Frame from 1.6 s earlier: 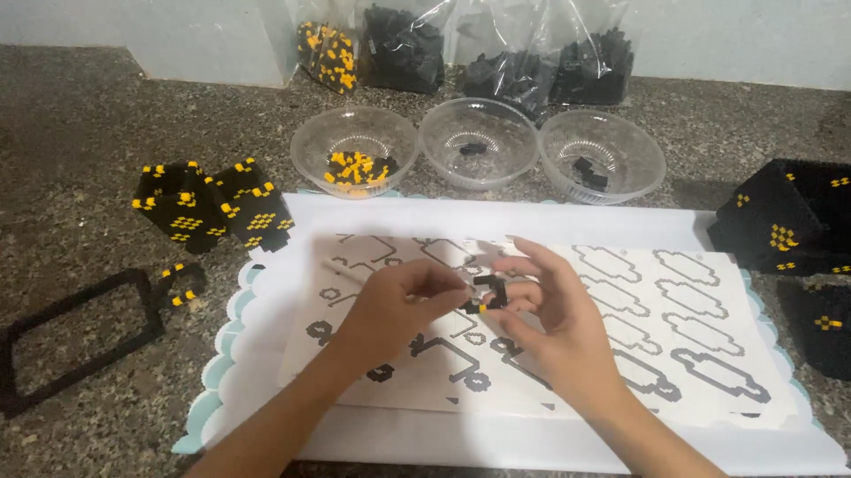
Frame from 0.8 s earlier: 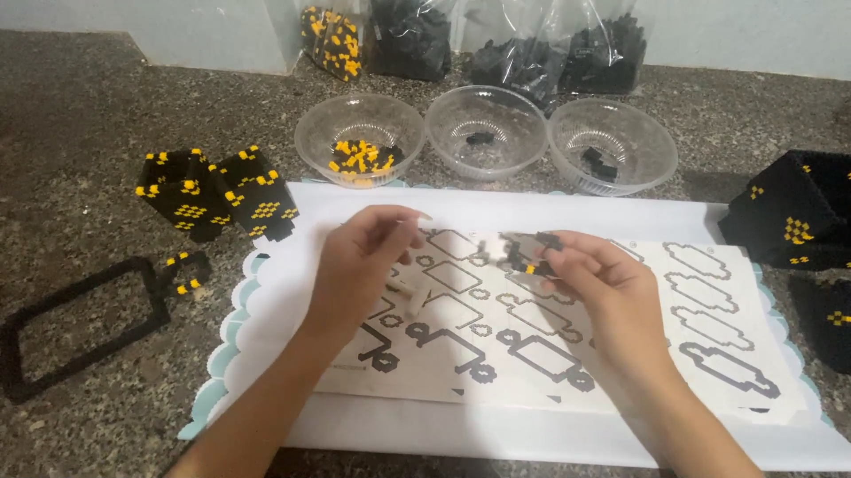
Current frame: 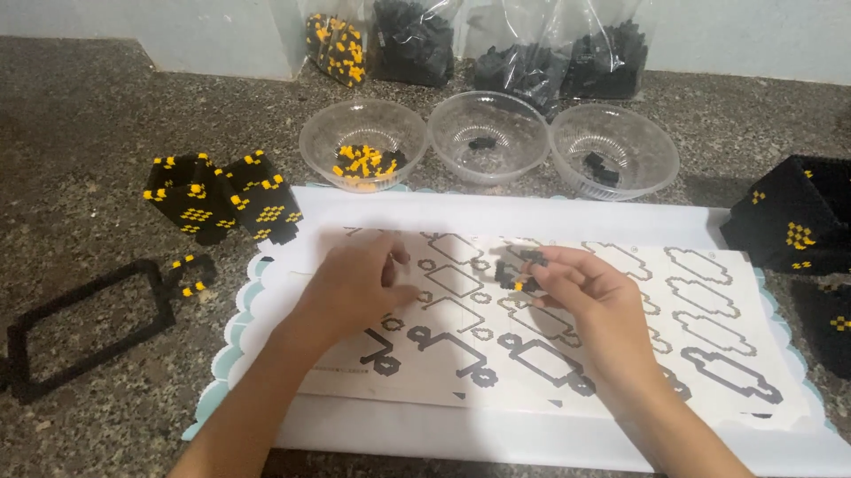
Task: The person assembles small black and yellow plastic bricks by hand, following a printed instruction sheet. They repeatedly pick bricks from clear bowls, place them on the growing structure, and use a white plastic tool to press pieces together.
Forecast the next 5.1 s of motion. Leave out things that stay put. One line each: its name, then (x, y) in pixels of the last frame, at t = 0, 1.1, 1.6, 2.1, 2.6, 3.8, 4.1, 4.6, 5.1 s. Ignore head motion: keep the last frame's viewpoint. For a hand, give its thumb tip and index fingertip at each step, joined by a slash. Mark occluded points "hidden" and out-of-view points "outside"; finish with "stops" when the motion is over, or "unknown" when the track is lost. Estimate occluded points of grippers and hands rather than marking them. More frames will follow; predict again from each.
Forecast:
small black and yellow brick ring assembly: (519, 272) (488, 297) (485, 281) (443, 235) (287, 168) (303, 165) (307, 165) (291, 160) (294, 159)
left hand: (409, 293)/(400, 275) (486, 311)/(457, 324) (478, 299)/(450, 316) (427, 263)/(433, 248) (305, 177)/(297, 190) (310, 176)/(310, 184) (314, 178)/(313, 185) (301, 174)/(303, 189) (306, 174)/(309, 187)
right hand: (539, 272)/(535, 257) (512, 296)/(499, 282) (500, 310)/(499, 291) (505, 296)/(488, 285) (409, 145)/(402, 135) (360, 150)/(365, 155) (357, 132)/(359, 148) (347, 127)/(342, 128) (378, 155)/(380, 164)

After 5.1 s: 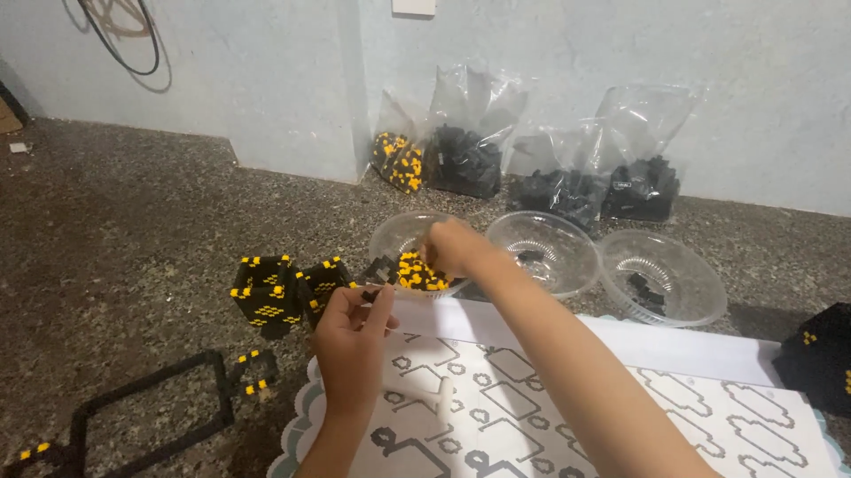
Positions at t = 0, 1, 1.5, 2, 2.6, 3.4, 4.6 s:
small black and yellow brick ring assembly: (378, 276) (377, 275) (376, 276) (379, 277) (445, 308) (550, 461) (563, 445)
left hand: (387, 291)/(387, 301) (387, 292)/(386, 302) (386, 290)/(386, 304) (390, 294)/(388, 306) (452, 326)/(444, 334) (569, 456)/(558, 423) (523, 394)/(527, 383)
right hand: (435, 262)/(437, 271) (448, 255)/(425, 260) (444, 247)/(433, 254) (447, 266)/(439, 267) (473, 245)/(470, 232) (564, 432)/(553, 392) (587, 442)/(562, 398)

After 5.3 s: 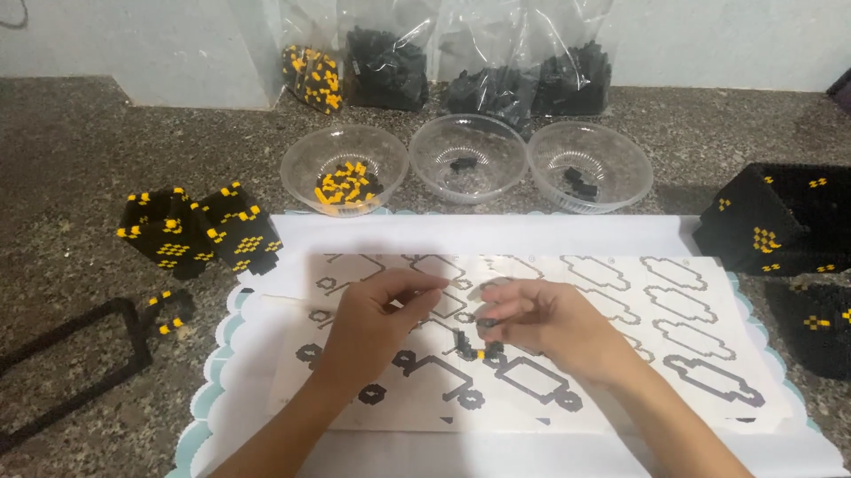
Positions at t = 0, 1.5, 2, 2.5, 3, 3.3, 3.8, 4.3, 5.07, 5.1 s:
small black and yellow brick ring assembly: (479, 343) (484, 345) (483, 330) (483, 324) (478, 316) (459, 334) (455, 341) stops
left hand: (437, 293)/(440, 281) (381, 248)/(385, 242) (386, 254)/(390, 246) (387, 248)/(390, 242) (402, 260)/(404, 254) (428, 288)/(428, 281) (453, 305)/(451, 297) (452, 313)/(449, 303) (456, 320)/(452, 307) (456, 320)/(451, 307)
right hand: (497, 332)/(481, 301) (503, 341)/(484, 310) (497, 326)/(482, 293) (503, 316)/(484, 288) (506, 307)/(493, 285) (480, 319)/(462, 294) (474, 330)/(467, 300) stops

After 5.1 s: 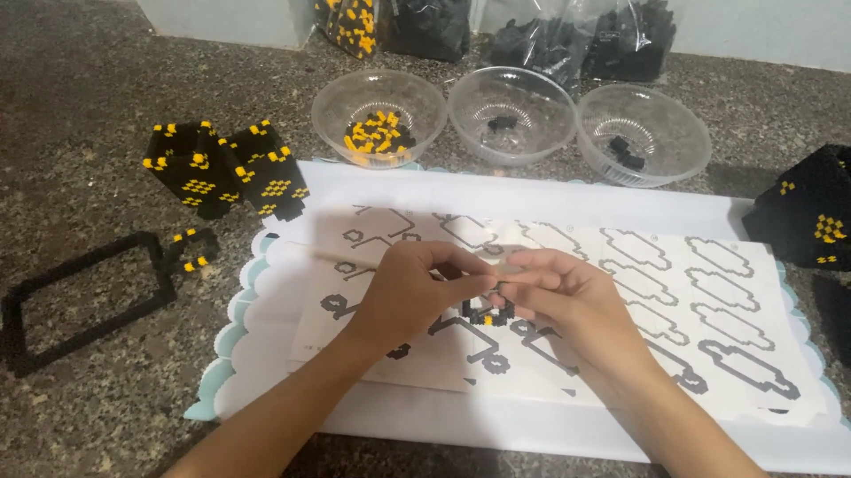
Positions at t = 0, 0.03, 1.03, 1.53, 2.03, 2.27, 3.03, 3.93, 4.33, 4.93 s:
small black and yellow brick ring assembly: (488, 308) (488, 308) (488, 313) (487, 316) (489, 313) (488, 309) (489, 309) (490, 288) (496, 297) (493, 300)
left hand: (492, 283)/(487, 269) (492, 283)/(486, 269) (492, 288)/(487, 270) (490, 283)/(487, 268) (496, 285)/(491, 269) (494, 282)/(492, 276) (493, 284)/(500, 278) (488, 263)/(496, 257) (491, 275)/(497, 270) (490, 281)/(490, 279)

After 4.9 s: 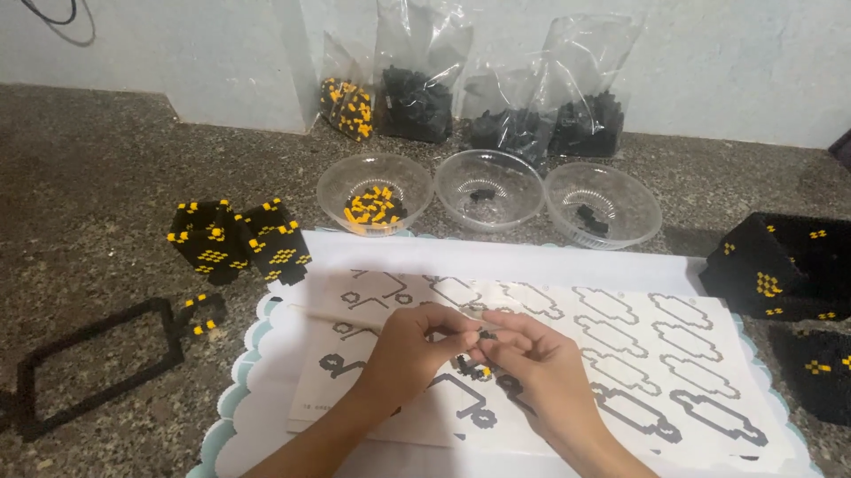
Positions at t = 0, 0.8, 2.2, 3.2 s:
small black and yellow brick ring assembly: (477, 355) (482, 339) (485, 338) (492, 309)
left hand: (473, 337)/(473, 335) (472, 320)/(489, 310) (480, 319)/(485, 314) (495, 298)/(494, 285)
right hand: (486, 344)/(480, 319) (494, 331)/(490, 301) (491, 329)/(478, 313) (498, 306)/(494, 286)

